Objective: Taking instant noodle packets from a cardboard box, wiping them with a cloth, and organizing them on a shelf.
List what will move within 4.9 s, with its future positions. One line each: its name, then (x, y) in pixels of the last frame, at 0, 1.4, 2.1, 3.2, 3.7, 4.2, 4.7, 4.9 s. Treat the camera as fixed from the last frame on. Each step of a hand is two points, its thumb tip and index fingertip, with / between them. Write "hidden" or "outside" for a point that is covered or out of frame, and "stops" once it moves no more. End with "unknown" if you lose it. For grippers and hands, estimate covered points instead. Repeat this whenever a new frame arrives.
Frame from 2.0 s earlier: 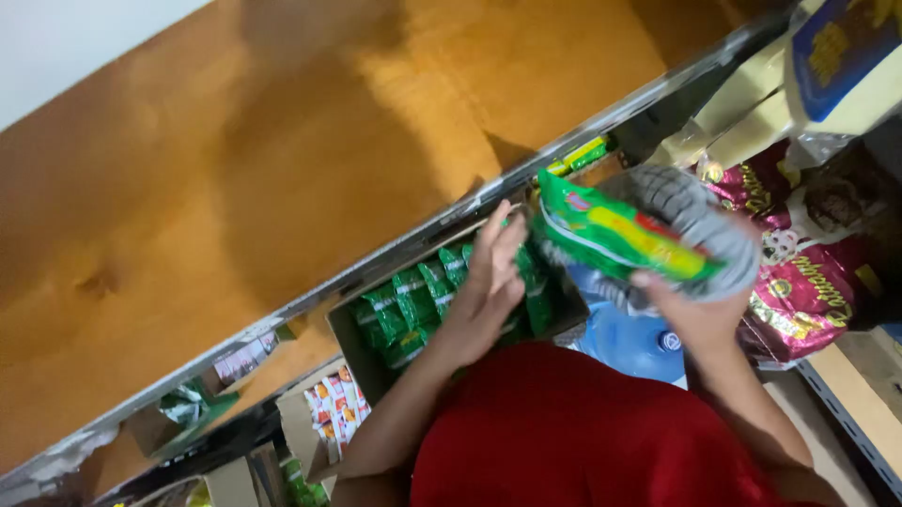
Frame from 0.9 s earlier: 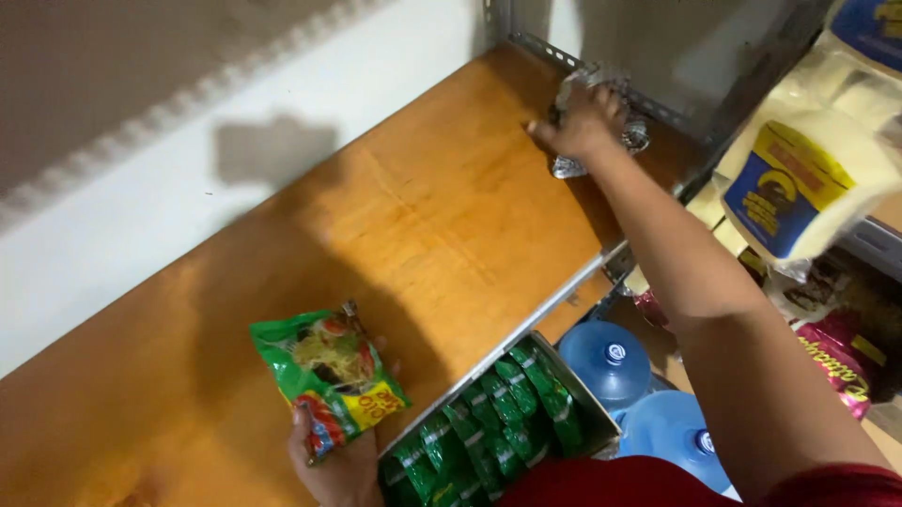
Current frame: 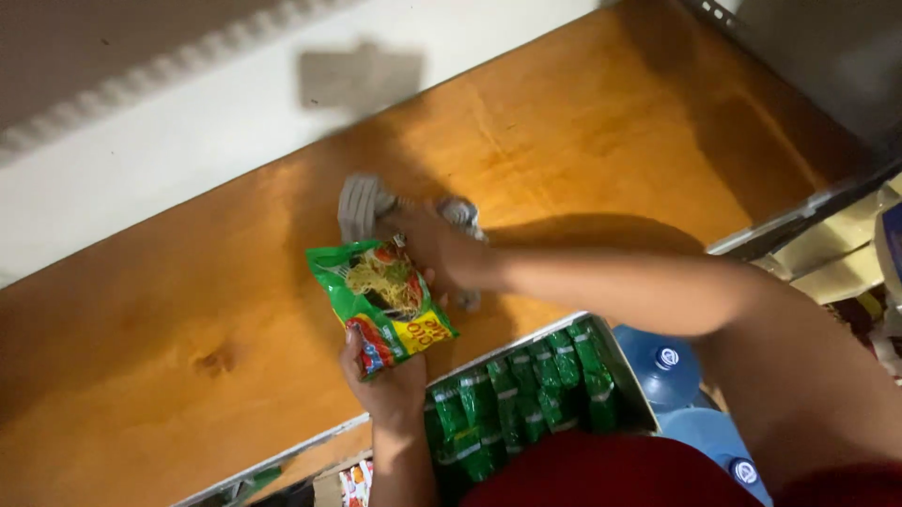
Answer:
checkered cloth: (395, 225) (489, 326) (738, 186) (693, 461) (752, 327) (716, 357) (688, 407) (756, 378)
green instant noodle packet: (381, 303) (335, 336) (376, 324) (645, 364) (598, 353) (582, 380) (451, 314) (333, 284)
left hand: (352, 331)/(372, 274) (316, 388)/(326, 299) (392, 384)/(369, 318) (622, 400)/(611, 330) (586, 345)/(589, 318) (528, 356)/(554, 335) (411, 307)/(365, 283) (296, 274)/(233, 261)
right hand: (424, 231)/(409, 200) (511, 354)/(472, 335) (721, 206)/(744, 165) (681, 394)/(679, 323) (715, 375)/(753, 346) (724, 409)/(736, 356) (697, 414)/(706, 361) (763, 382)/(788, 329)

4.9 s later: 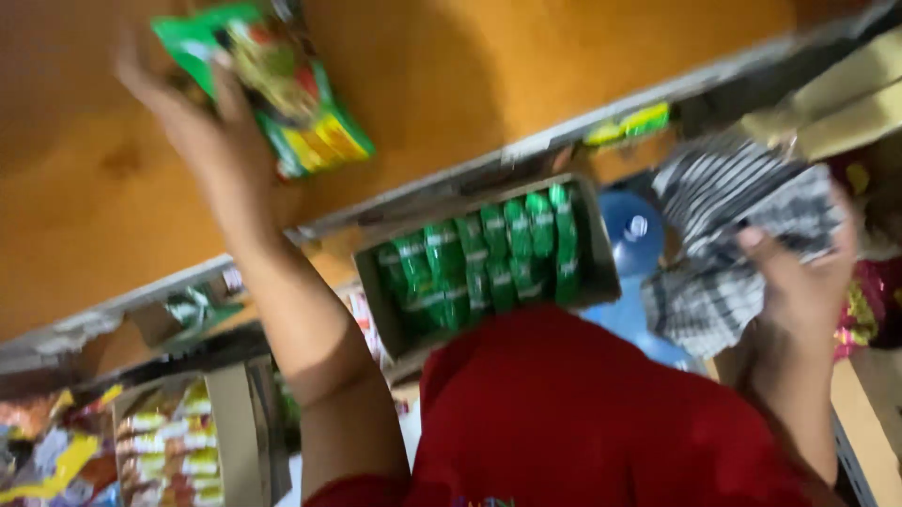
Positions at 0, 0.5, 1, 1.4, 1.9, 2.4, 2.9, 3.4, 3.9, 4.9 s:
checkered cloth: (733, 232) (709, 219) (605, 255) (628, 217) (654, 257) (616, 248) (605, 122) (621, 297) (589, 238) (681, 226)
green instant noodle packet: hidden hidden (467, 218) (509, 229) (594, 228) (589, 151) (516, 194) (614, 188) (406, 64) (241, 87)
left hand: (214, 68)/(125, 36) (437, 209)/(430, 199) (493, 222)/(480, 222) (484, 237)/(470, 242) (532, 226)/(530, 224) (564, 224)/(560, 150) (482, 214)/(519, 184) (550, 200)/(546, 132) (430, 100)/(364, 31) (479, 218)/(445, 224)
right hand: (739, 235)/(788, 179) (718, 217)/(761, 170) (595, 263)/(609, 213) (632, 229)/(646, 178) (661, 215)/(665, 159) (596, 305)/(605, 247) (583, 197)/(588, 161) (632, 224)/(648, 141) (604, 244)/(611, 197) (703, 229)/(720, 225)

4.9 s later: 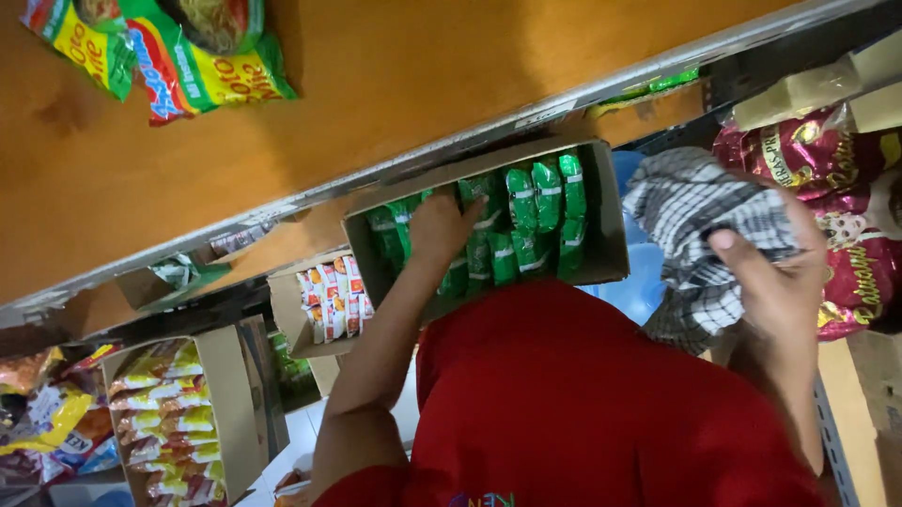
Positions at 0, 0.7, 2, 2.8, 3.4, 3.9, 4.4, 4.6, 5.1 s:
checkered cloth: (705, 232) (526, 210) (645, 139) (785, 174) (768, 186) (744, 189) (734, 205) (712, 214) (706, 214)
green instant noodle packet: (77, 35) (77, 35) (77, 35) (77, 35) outside hidden hidden hidden hidden
green instant noodle packet: (209, 49) (209, 49) (209, 49) (209, 49) (97, 52) (104, 53) stops
green instant noodle packet: (476, 204) (565, 172) (546, 244) (383, 38) (347, 27) (365, 47) (258, 41) stops
left hand: (483, 202)/(447, 205) (509, 240)/(516, 222) (501, 283)/(572, 175) (331, 49)/outside (207, 71)/outside (362, 85)/(355, 22) (542, 249)/(518, 228) (537, 184)/(489, 162) (489, 212)/(483, 174)
right hand: (729, 238)/(748, 235) (535, 302)/(523, 260) (634, 206)/(632, 177) (854, 179)/(866, 134) (823, 188)/(839, 146) (792, 199)/(809, 164) (775, 214)/(795, 179) (735, 228)/(748, 192) (719, 217)/(729, 182)

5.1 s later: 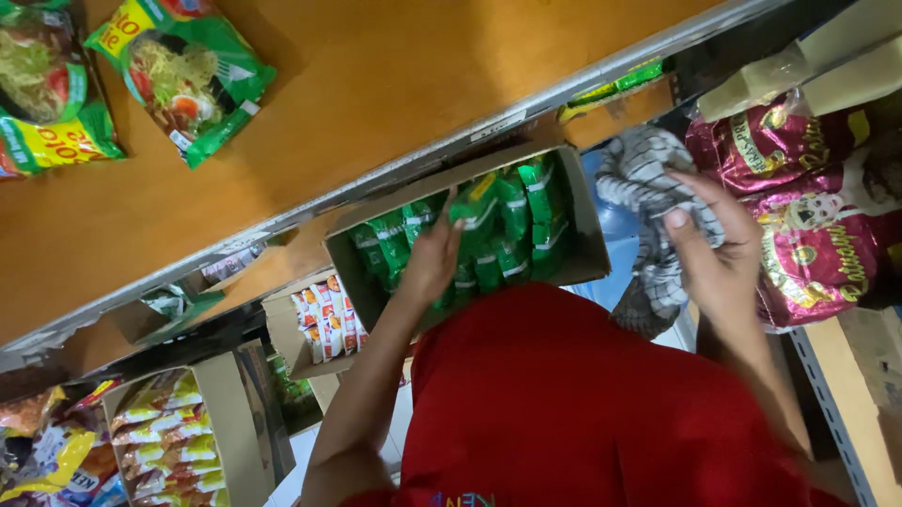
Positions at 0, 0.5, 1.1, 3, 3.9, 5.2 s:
checkered cloth: (655, 211) (615, 152) (691, 203) (684, 198) (664, 216) (578, 245)
green instant noodle packet: (479, 208) (526, 223) (602, 235) hidden (170, 34) (170, 34)
green instant noodle packet: hidden hidden hidden hidden (500, 209) (547, 202)
left hand: (462, 227)/(453, 191) (485, 236)/(492, 187) (579, 292)/(566, 143) unknown
right hand: (668, 214)/(673, 179) (580, 206)/(625, 147) (613, 264)/(677, 240) (729, 190)/(729, 164) (676, 209)/(684, 170) (545, 301)/(549, 281)

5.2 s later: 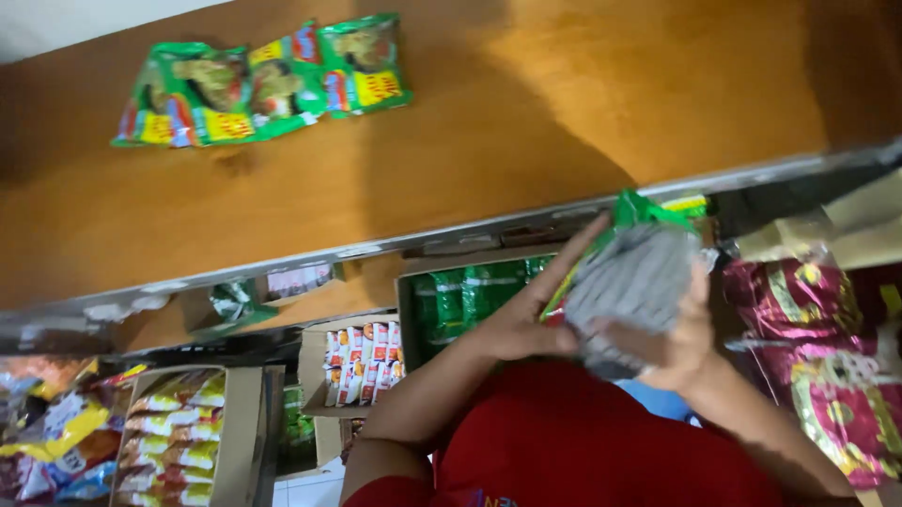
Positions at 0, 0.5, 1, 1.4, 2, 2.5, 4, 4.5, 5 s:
checkered cloth: (631, 289) (710, 244) (752, 270) (759, 285) (717, 291) (701, 320) hidden (764, 282) (756, 279)
green instant noodle packet: (620, 237) (411, 153) (252, 76) (257, 67) (264, 55) (272, 40) stops
green instant noodle packet: hidden (576, 264) (576, 264) (576, 264) (583, 265) (637, 294) hidden hidden hidden
left hand: (586, 336)/(596, 222) (361, 199)/(362, 123) (205, 81)/(191, 60) (537, 282)/(518, 276) (579, 267)/(565, 269) (585, 292)/(592, 286) unknown
right hand: (591, 335)/(600, 314) (737, 246)/(745, 212) (795, 273)/(760, 250) (782, 301)/(786, 285) (715, 306)/(734, 278) (692, 299)/(715, 248) unknown

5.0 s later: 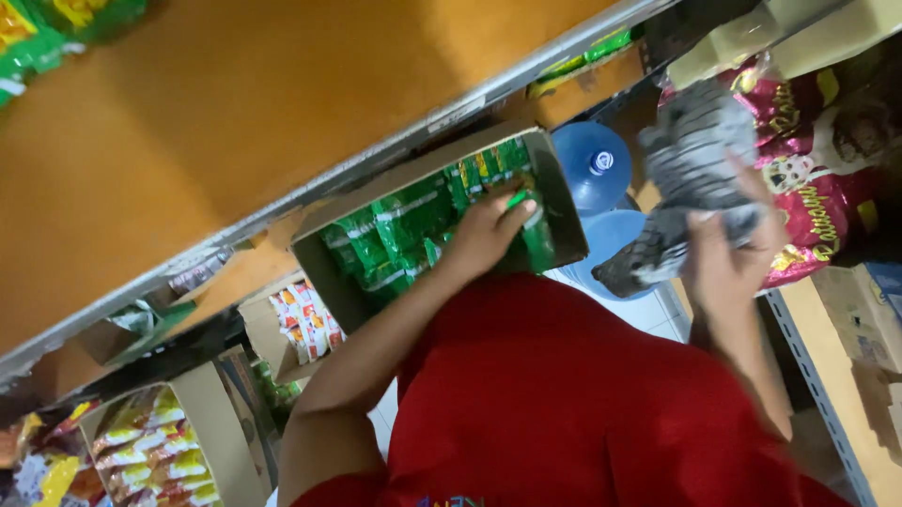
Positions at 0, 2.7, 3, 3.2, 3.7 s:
checkered cloth: (693, 183) (705, 148) (734, 148) (684, 165) (641, 180)
green instant noodle packet: (530, 223) outside hidden hidden hidden
left hand: (531, 210)/(531, 206) outside outside (421, 263)/(441, 239) (481, 211)/(468, 213)
right hand: (688, 212)/(716, 167) (777, 123)/(751, 119) (772, 143)/(766, 130) (719, 166)/(729, 143) (656, 179)/(654, 157)

